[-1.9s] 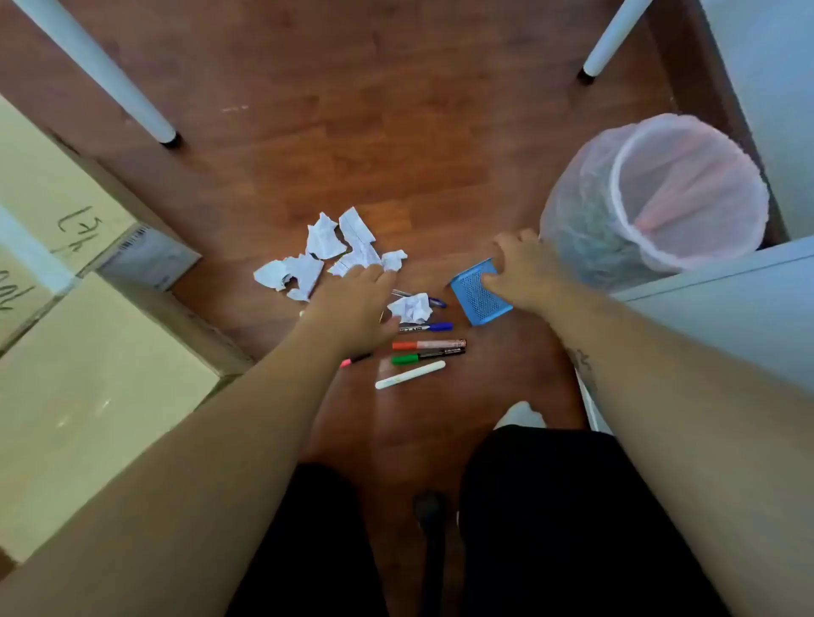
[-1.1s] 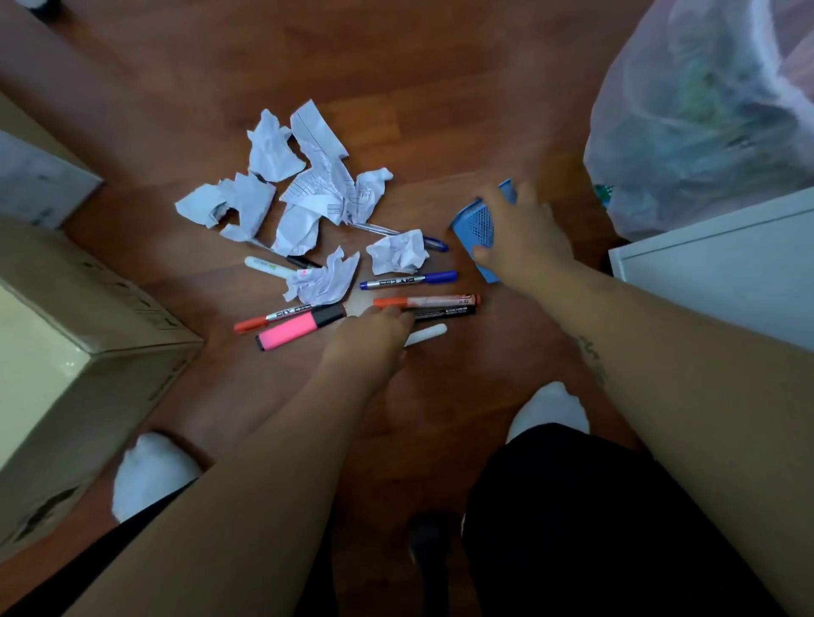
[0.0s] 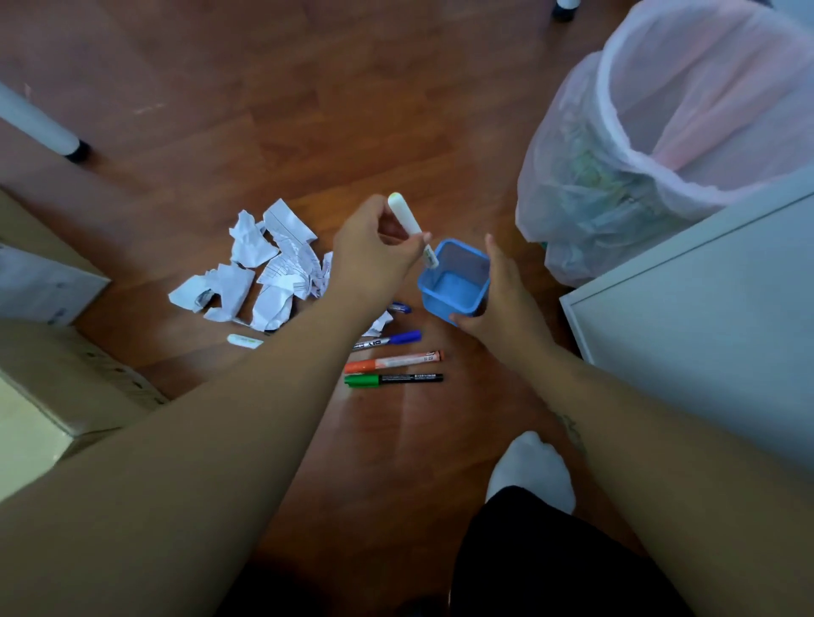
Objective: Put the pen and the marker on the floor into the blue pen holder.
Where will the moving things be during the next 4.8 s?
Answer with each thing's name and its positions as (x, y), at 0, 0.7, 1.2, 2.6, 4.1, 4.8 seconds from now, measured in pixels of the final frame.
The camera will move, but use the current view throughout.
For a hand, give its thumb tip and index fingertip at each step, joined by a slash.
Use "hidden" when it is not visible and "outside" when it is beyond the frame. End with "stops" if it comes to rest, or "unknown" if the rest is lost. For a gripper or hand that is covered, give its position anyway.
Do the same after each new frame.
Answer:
white marker: (412, 229) (458, 275) stops
orange marker: (393, 361) (393, 361) (393, 361) (419, 227) (451, 262) (451, 262)
black marker with green cap: (393, 379) (393, 379) (393, 379) (511, 254) (469, 267) (469, 267)
blue-capped marker: (387, 340) (387, 340) (387, 340) (387, 340) (370, 346) (372, 361)
blue ballpoint pen: (398, 307) (398, 307) (398, 307) (398, 307) (398, 307) (371, 294)
left hand: (426, 234)/(404, 230) (394, 303)/(385, 303) (390, 369)/(391, 356) (431, 252)/(423, 241) (353, 356)/(351, 349) (344, 375)/(351, 364)
right hand: (448, 316)/(486, 239) (444, 323)/(483, 253) (450, 336)/(519, 271) (509, 239)/(514, 243) (411, 318)/(394, 302) (411, 317)/(405, 311)

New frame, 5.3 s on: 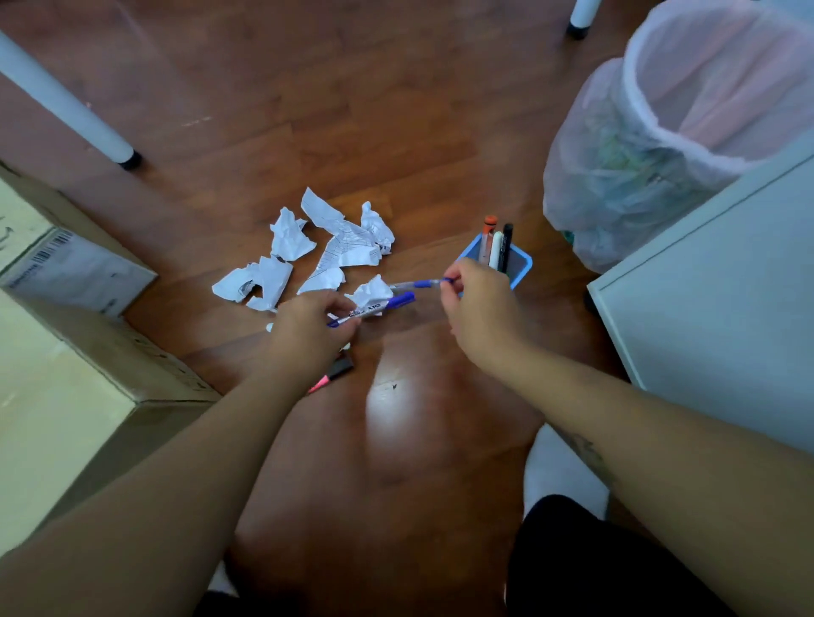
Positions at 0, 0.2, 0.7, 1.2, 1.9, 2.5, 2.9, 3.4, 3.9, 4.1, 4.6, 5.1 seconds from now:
blue-capped marker: (371, 309) (397, 268) (477, 238) (497, 290) stops
blue ballpoint pen: (424, 284) (462, 241) (530, 258) (528, 252) (526, 245) stops
thin red-capped marker: (296, 366) (296, 366) hidden hidden (291, 372) (314, 360) (358, 301) (461, 222) (469, 272) stops
pink highlighter: (329, 374) (329, 374) (329, 374) (329, 374) (309, 378) (330, 368) (398, 289) (526, 249) (505, 276) stops
white marker with green print: (284, 327) (284, 327) (284, 327) (284, 327) (284, 327) (284, 327) (284, 327) (284, 327) (284, 327) (284, 327) (284, 327) (309, 336)
left hand: (357, 318)/(354, 308) (380, 274)/(377, 266) (481, 219)/(477, 202) (451, 222)/(444, 210) (277, 384)/(274, 375) (288, 376)/(286, 371) (359, 338)/(351, 322) (466, 242)/(461, 226) (423, 263)/(413, 257) (355, 300)/(351, 303) (296, 347)/(289, 354) (299, 369)/(308, 353)
right hand: (447, 276)/(447, 281) (500, 223)/(500, 234) (557, 218)/(559, 231) (528, 223)/(530, 237) (342, 357)/(337, 354) (349, 369)/(348, 356) (407, 278)/(412, 259) (534, 234)/(540, 211) (484, 244)/(487, 246) (411, 269)/(411, 270) (348, 333)/(344, 334) (329, 325)/(341, 319)

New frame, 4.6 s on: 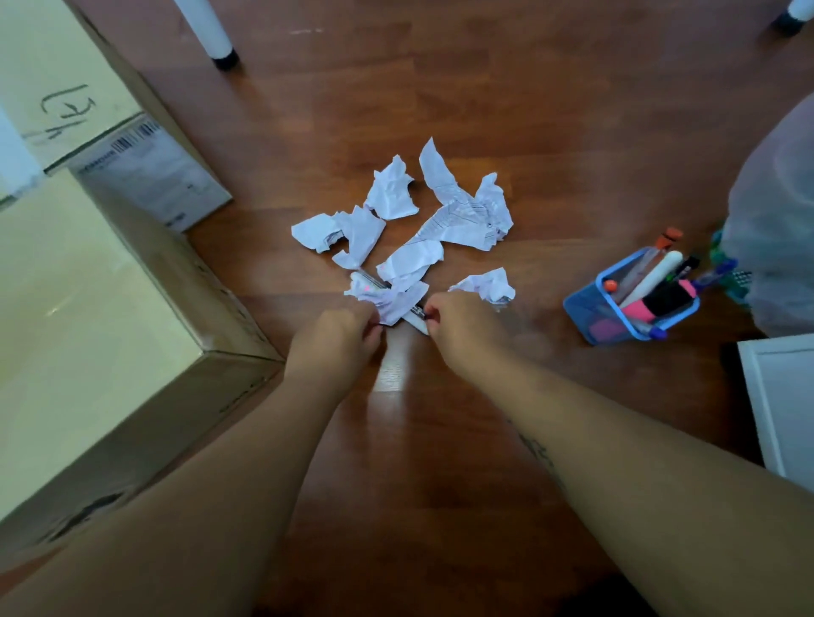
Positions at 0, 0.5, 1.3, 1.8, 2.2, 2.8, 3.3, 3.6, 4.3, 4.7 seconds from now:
blue mesh pen holder: (626, 302) (626, 302) (626, 302) (626, 302) (626, 302) (626, 302) (645, 335) (626, 378) (621, 382) (621, 389)
white marker with green print: (410, 318) (406, 319) (565, 285) outside outside stops
black and clear pen: (393, 293) (390, 292) (620, 268) outside outside stops
left hand: (377, 323)/(366, 329) (370, 346)/(385, 331) (515, 270)/(503, 273) (698, 235)/(683, 235) (645, 259)/(628, 245) (639, 317)/(641, 297) (644, 369)/(638, 269) (659, 356)/(641, 278) (639, 391)/(635, 347) (635, 386)/(619, 339)
right hand: (435, 322)/(428, 320) (415, 306)/(428, 302) (623, 233)/(624, 259) outside (741, 298)/(739, 311) (660, 353)/(716, 325) (624, 374)/(653, 301) (639, 433)/(636, 341) (645, 376)/(627, 334) (641, 445)/(647, 325)

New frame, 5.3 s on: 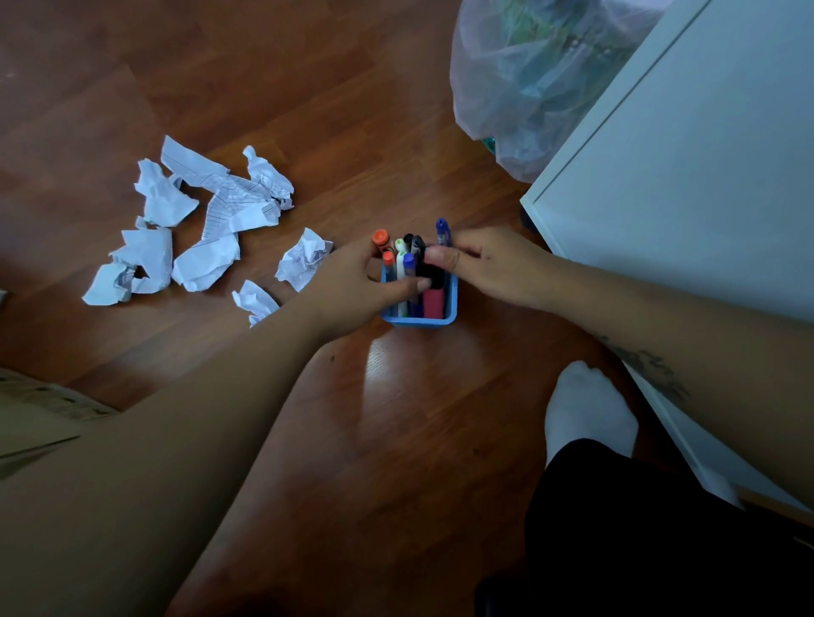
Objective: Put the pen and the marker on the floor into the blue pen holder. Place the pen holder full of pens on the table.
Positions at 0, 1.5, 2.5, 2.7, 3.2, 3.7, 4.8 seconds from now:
left hand: (426, 277)/(416, 261) (412, 338)/(404, 263) unknown
right hand: (422, 253)/(412, 245) (434, 327)/(435, 253) unknown

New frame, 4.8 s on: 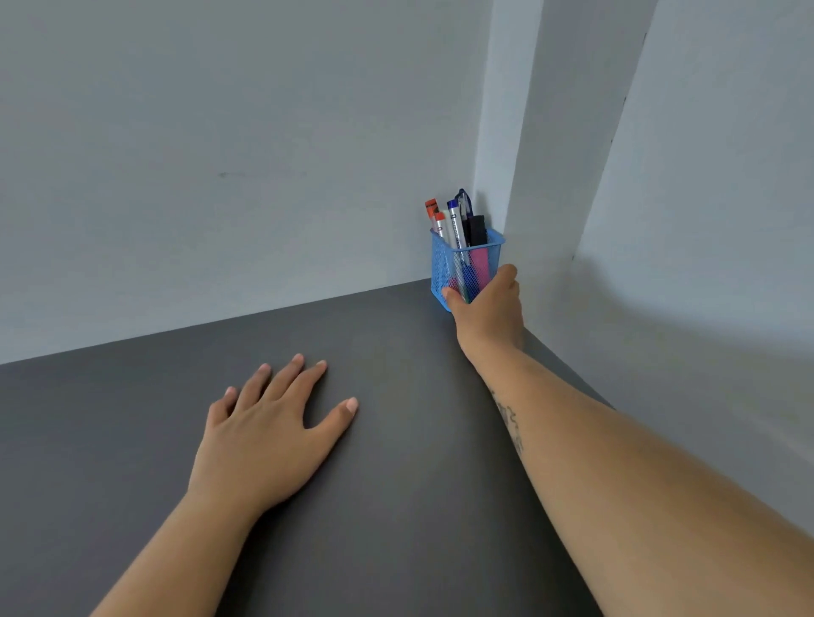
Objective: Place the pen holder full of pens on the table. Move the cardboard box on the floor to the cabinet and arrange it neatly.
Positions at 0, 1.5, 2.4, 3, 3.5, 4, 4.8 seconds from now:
left hand: (349, 392)/(321, 349) (331, 449)/(319, 423) unknown
right hand: (449, 283)/(492, 268) outside unknown

